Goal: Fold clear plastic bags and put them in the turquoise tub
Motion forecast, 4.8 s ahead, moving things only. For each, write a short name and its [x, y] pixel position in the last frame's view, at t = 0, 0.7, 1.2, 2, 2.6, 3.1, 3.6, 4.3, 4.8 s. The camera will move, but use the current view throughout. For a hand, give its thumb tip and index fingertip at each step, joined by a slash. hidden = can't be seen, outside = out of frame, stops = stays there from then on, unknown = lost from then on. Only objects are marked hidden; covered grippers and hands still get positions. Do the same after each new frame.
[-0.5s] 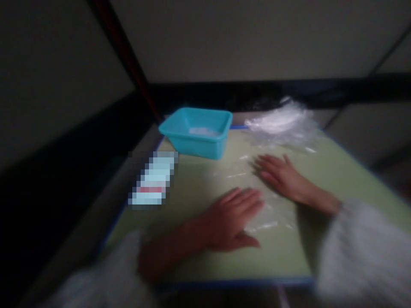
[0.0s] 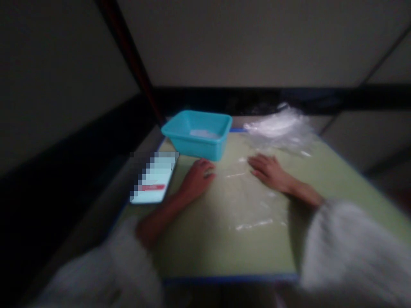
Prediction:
clear plastic bag: [246, 192] [246, 194] [247, 199] [244, 199] [243, 199] [244, 200] [246, 203] [246, 214] [247, 218]
left hand: [212, 173]/[216, 170] [218, 175]/[219, 169] [226, 185]/[230, 179] [240, 204]/[238, 180] [232, 205]/[230, 179] [232, 198]/[237, 178] [236, 208]/[241, 207] [249, 235]/[258, 222] [268, 285]/[276, 240]
right hand: [252, 172]/[247, 163] [254, 164]/[254, 167] [264, 165]/[260, 153] [246, 212]/[239, 176] [245, 212]/[239, 176] [257, 184]/[247, 170] [259, 178]/[249, 173] [249, 185]/[237, 173] [236, 207]/[219, 191]

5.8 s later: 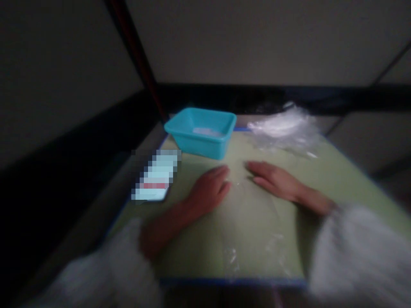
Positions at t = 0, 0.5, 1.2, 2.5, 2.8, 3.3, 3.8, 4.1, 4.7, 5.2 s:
left hand: [229, 183]/[231, 172] [234, 188]/[232, 171] [232, 183]/[227, 166] [244, 209]/[242, 177] [266, 253]/[273, 213] outside/[288, 250] outside/[306, 292] [265, 239]/[275, 230] [233, 188]/[239, 196] [233, 190]/[240, 198]
right hand: [255, 181]/[246, 168] [249, 185]/[241, 166] [244, 182]/[237, 162] [254, 195]/[247, 165] [255, 192]/[248, 165] unknown

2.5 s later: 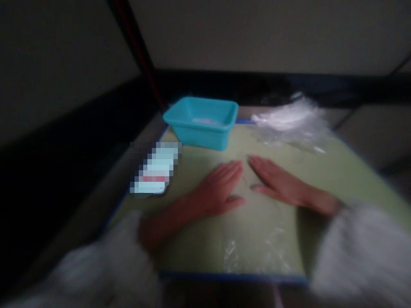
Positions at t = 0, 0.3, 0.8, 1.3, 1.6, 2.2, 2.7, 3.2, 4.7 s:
clear plastic bag: [252, 211] [252, 211] [252, 210] [252, 211] [253, 214] [248, 214] [249, 216] [249, 191] [250, 183]
left hand: [246, 205]/[244, 172] [268, 250]/[277, 209] outside/[291, 247] outside/[309, 289] [270, 237]/[279, 228] [236, 183]/[241, 191] [236, 185]/[242, 193] [234, 172]/[241, 194] [233, 180]/[241, 187]

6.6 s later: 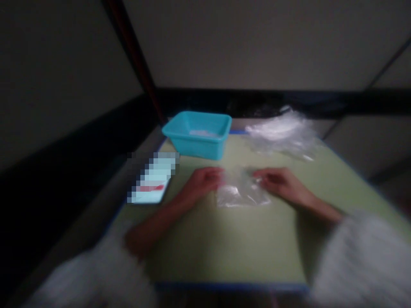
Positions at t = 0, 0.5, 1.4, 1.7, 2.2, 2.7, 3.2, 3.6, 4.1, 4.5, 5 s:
left hand: [224, 179]/[223, 172] [225, 188]/[223, 169] [230, 194]/[228, 175] [231, 201]/[226, 175] [233, 204]/[226, 173] [244, 229]/[253, 199] [246, 250]/[257, 209] [236, 206]/[240, 184] [231, 205]/[233, 181] [229, 216]/[232, 180] [228, 225]/[234, 181]
right hand: [261, 183]/[255, 179] [265, 190]/[257, 185] [253, 205]/[246, 175] [255, 208]/[248, 175] [266, 207]/[260, 169] [263, 199]/[253, 172] [265, 196]/[255, 170] [278, 182]/[267, 159] [257, 203]/[247, 177] [262, 212]/[251, 177] [266, 216]/[251, 191]

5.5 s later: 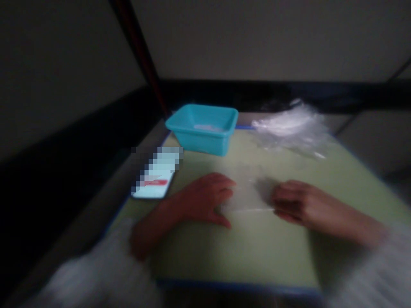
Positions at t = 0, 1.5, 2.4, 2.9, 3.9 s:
clear plastic bag: [248, 188] [249, 187] [257, 184] [258, 197] [257, 194]
left hand: [232, 229]/[228, 202] [233, 229]/[241, 195] [237, 192]/[242, 198] [231, 182]/[241, 190] [221, 170]/[220, 170]
right hand: [277, 210]/[278, 215] [277, 192]/[274, 196] [284, 176]/[287, 182] [276, 178]/[280, 181] [285, 167]/[282, 167]

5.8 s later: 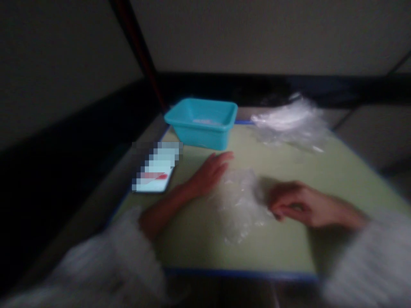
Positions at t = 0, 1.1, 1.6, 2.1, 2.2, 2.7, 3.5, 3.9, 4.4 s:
clear plastic bag: [240, 204] [251, 189] [249, 187] [248, 187] [248, 187] [247, 187] [246, 187] stops
left hand: [227, 164]/[233, 158] [253, 197]/[251, 171] [247, 205]/[243, 172] [242, 205]/[238, 165] [236, 179]/[235, 162] [229, 173]/[230, 178] [233, 177]/[235, 180] [233, 177]/[234, 180] [229, 173]/[229, 179]
right hand: [274, 213]/[276, 221] [260, 209]/[251, 167] [264, 212]/[255, 167] [280, 212]/[261, 169] [283, 209]/[268, 195] [280, 215]/[287, 221] [285, 215]/[275, 217] [279, 205]/[269, 206] [279, 197]/[264, 199]

